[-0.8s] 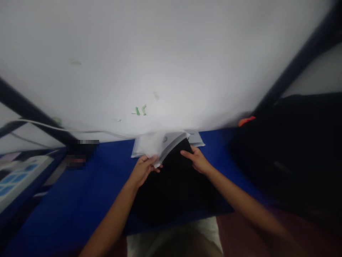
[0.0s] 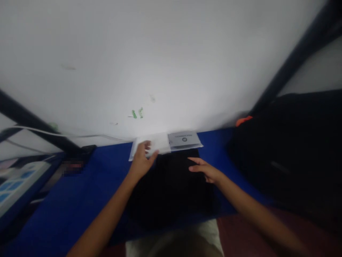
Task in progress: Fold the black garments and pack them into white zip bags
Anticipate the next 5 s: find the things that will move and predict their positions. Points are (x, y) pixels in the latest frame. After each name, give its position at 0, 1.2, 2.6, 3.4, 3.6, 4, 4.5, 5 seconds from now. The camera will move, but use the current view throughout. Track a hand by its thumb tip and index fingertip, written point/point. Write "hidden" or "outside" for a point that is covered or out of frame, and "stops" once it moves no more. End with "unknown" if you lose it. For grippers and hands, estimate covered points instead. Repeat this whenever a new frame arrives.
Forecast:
frosted white Rockbros zip bag: (185, 141) (185, 141) (185, 141) (185, 141) (185, 141) (185, 141) (185, 132) (182, 212)
black garment: (177, 170) (170, 173) (178, 175) (176, 176) (178, 181) (180, 181) (180, 181) hidden
left hand: (156, 151)/(149, 143) (153, 170)/(153, 167) (158, 159)/(157, 160) (153, 181)/(152, 180) (151, 211)/(151, 205) (169, 193)/(172, 178) (170, 198)/(173, 178) (165, 165)/(167, 169)
right hand: (189, 170)/(183, 162) (190, 175)/(188, 164) (199, 161)/(196, 160) (198, 175)/(199, 172) (206, 188)/(203, 186) (199, 145)/(199, 146) (210, 128)/(211, 131) (175, 170)/(177, 171)

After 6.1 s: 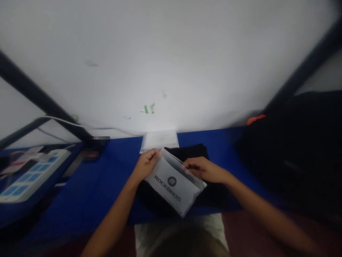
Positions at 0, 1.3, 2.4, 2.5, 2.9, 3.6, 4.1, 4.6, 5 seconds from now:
frosted white Rockbros zip bag: (173, 183) (169, 143) (160, 140) stops
black garment: (182, 174) (184, 157) (192, 168) (192, 168) (196, 167) (183, 167) (186, 167) (185, 169) (188, 178)
left hand: (162, 153)/(160, 160) (163, 154)/(163, 155) (183, 164)/(180, 166) (188, 167)/(182, 162) (194, 166)/(193, 165) (150, 173)/(148, 166) (167, 154)/(166, 154) (165, 169)/(161, 167) (163, 202)/(159, 198)
right hand: (186, 172)/(182, 171) (194, 153)/(192, 146) (199, 157)/(199, 158) (202, 159)/(202, 159) (203, 158)/(200, 160) (209, 172)/(204, 157) (207, 152)/(205, 151) (207, 164)/(204, 160) (222, 186)/(220, 185)

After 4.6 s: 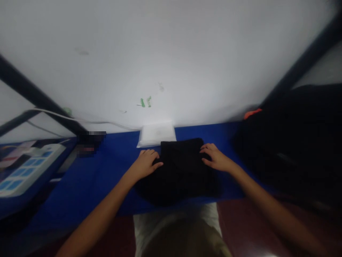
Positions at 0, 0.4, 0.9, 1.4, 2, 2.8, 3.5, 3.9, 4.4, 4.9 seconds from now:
black garment: (182, 163) (185, 171) (189, 171) (185, 169) stops
left hand: (162, 163)/(159, 161) (160, 194)/(157, 190) (170, 185)/(168, 179) (179, 167)/(176, 150) (177, 164)/(174, 149) (179, 163)/(180, 149) stops
right hand: (204, 158)/(200, 154) (218, 178)/(215, 177) (218, 192)/(214, 191) (185, 166)/(185, 149) (186, 159)/(185, 146) (181, 151)/(186, 155) stops

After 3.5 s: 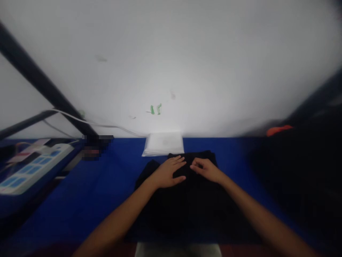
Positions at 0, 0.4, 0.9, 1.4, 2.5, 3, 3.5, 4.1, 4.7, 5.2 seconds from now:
black garment: (193, 188) (193, 188) (193, 188) (193, 188) (193, 188) (189, 186) (190, 171) (195, 171) (189, 171) (194, 173)
left hand: (185, 179)/(187, 163) (186, 179)/(187, 163) (185, 178)/(187, 163) (185, 178)/(187, 163) (163, 233)/(161, 216) (144, 193)/(148, 191) (165, 162)/(163, 159) (171, 181)/(173, 181) (136, 179)/(135, 174) (190, 181)/(192, 174)
right hand: (190, 167)/(194, 170) (191, 167)/(193, 170) (191, 167)/(194, 170) (191, 167)/(193, 170) (214, 223)/(199, 190) (227, 197)/(227, 197) (210, 160)/(210, 152) (225, 179)/(222, 179) (213, 186)/(215, 189) (187, 167)/(186, 159)

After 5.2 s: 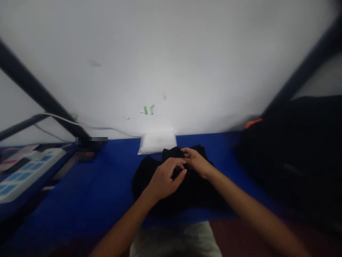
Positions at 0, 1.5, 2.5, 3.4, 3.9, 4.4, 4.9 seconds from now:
frosted white Rockbros zip bag: (158, 142) (158, 142) (159, 140) (158, 164) (176, 158) (177, 160) (174, 162)
black garment: (186, 163) (186, 161) (187, 164) (188, 172) (189, 174) (189, 171) (188, 166)
left hand: (182, 168)/(184, 162) (153, 147)/(156, 146) (149, 148)/(150, 149) (179, 167)/(171, 171) (178, 186)/(172, 185) (180, 186)/(179, 186) (185, 184)/(187, 185)
right hand: (180, 158)/(179, 152) (192, 166)/(189, 159) (192, 168)/(189, 162) (190, 178)/(185, 169) (188, 168)/(185, 160) (184, 162)/(184, 155) (179, 164)/(178, 162)

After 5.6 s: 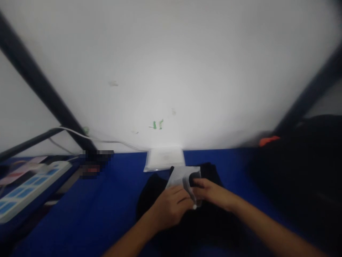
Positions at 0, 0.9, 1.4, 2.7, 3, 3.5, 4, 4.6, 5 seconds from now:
frosted white Rockbros zip bag: (183, 183) (177, 186) (176, 191) (202, 156) stops
black garment: (210, 175) (210, 175) (210, 175) (210, 175) (210, 175) (210, 175) (193, 199) (193, 186) (199, 188)
left hand: (191, 203)/(192, 208) (175, 205)/(182, 206) (178, 209)/(185, 213) (163, 239)/(167, 226) (150, 247)/(159, 244) (151, 233)/(158, 232) (154, 183)/(153, 185) (174, 171)/(173, 170) (172, 192)/(175, 191)
right hand: (189, 191)/(188, 190) (204, 179)/(204, 184) (191, 191)/(177, 184) (199, 224)/(188, 194) (231, 246)/(215, 220) (237, 242)/(230, 236) (226, 184)/(225, 183) (210, 167)/(208, 166) (231, 188)/(224, 187)

